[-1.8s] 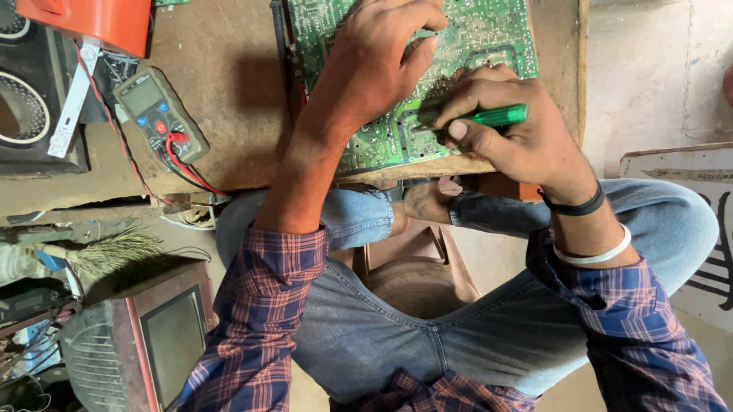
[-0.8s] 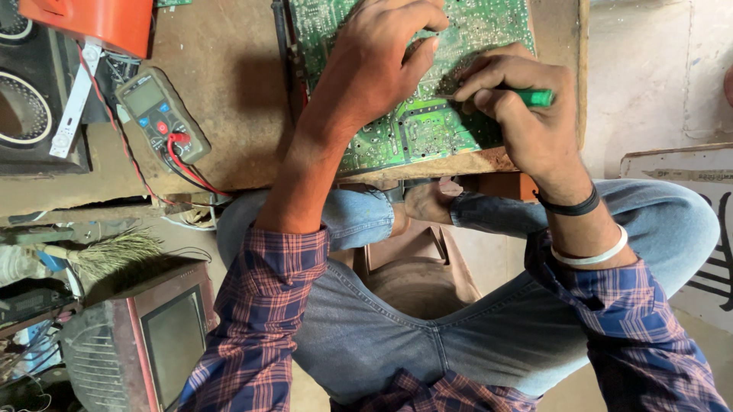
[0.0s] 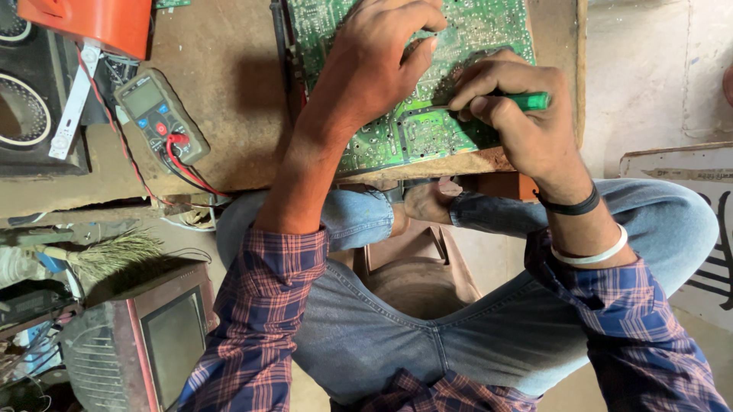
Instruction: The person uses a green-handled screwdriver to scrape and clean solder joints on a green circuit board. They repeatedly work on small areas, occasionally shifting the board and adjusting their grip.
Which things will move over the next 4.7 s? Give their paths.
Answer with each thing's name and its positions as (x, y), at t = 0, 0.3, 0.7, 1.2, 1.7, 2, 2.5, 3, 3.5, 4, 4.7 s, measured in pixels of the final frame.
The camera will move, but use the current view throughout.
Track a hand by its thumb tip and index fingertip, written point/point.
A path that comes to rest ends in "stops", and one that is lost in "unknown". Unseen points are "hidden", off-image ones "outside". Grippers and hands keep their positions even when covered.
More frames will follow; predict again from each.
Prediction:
green-handled screwdriver: (499, 103) (478, 114) (471, 117) (469, 117) (474, 119) (494, 109) (502, 97) stops
right hand: (489, 107)/(462, 110) (460, 121)/(449, 114) (447, 124)/(436, 118) (445, 123)/(436, 115) (451, 128)/(441, 123) (475, 110)/(456, 108) (484, 96)/(467, 96) stops

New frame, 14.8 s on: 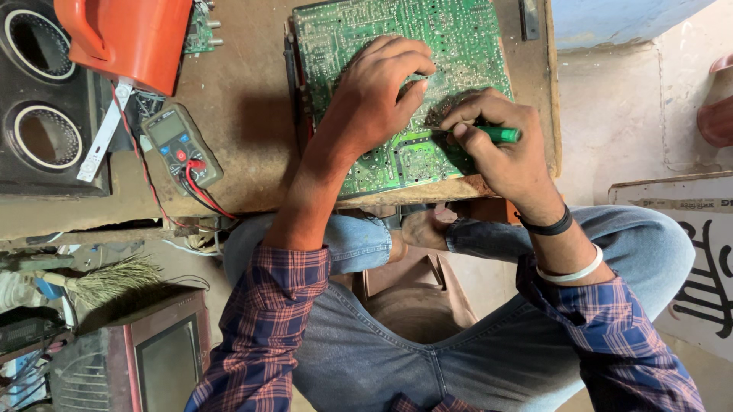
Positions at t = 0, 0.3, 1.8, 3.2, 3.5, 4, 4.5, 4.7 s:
green-handled screwdriver: (478, 132) (479, 132) (502, 116) (495, 118) (496, 119) (488, 118) stops
left hand: (426, 85)/(428, 70) (427, 85)/(427, 71) (425, 90)/(427, 71) (432, 99)/(427, 71) (431, 99)/(426, 71) (431, 103)/(426, 72) stops
right hand: (465, 131)/(451, 127) (465, 130)/(451, 126) (484, 114)/(472, 110) (477, 116)/(460, 113) (475, 114)/(459, 114) (471, 116)/(458, 113) stops

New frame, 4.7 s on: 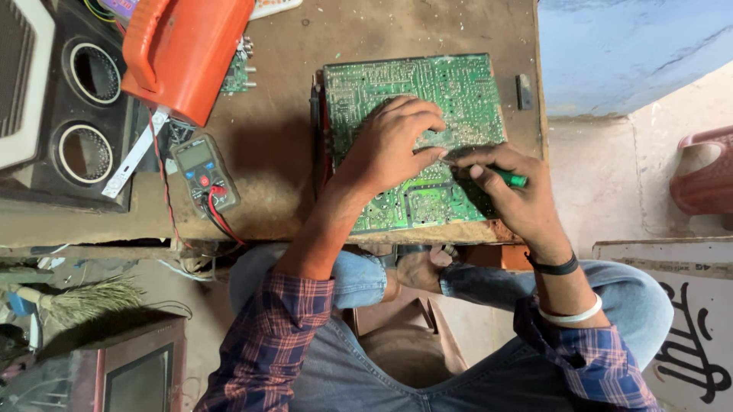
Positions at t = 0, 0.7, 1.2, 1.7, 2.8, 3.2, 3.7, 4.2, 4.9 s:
green-handled screwdriver: (493, 173) (500, 165) (497, 163) (487, 161) (501, 159) (494, 161) (491, 159) stops
left hand: (441, 154)/(439, 127) (436, 144)/(436, 127) (434, 152)/(444, 138) (436, 146)/(447, 127) (424, 124)/(417, 79) (425, 126)/(417, 87) (425, 127)/(418, 89) (421, 127)/(415, 89) (424, 127)/(422, 88)
right hand: (477, 171)/(464, 164) (488, 161)/(472, 155) (480, 155)/(468, 147) (474, 161)/(469, 142) (484, 153)/(476, 144) (482, 152)/(472, 144) (473, 153)/(468, 142) stops

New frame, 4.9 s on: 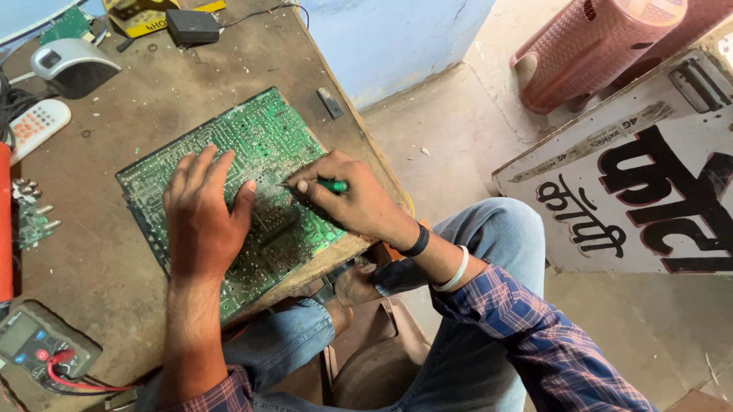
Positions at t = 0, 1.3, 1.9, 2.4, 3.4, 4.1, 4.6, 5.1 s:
green-handled screwdriver: (318, 184) (336, 162) (332, 168) (324, 168) (337, 170) (334, 182) (336, 178) (330, 184)
right hand: (304, 187)/(291, 180) (319, 157)/(314, 161) (310, 166)/(306, 164) (305, 170)/(299, 164) (324, 166)/(311, 170) (324, 178)/(314, 186) (325, 174)/(314, 182) (319, 184)/(304, 188)

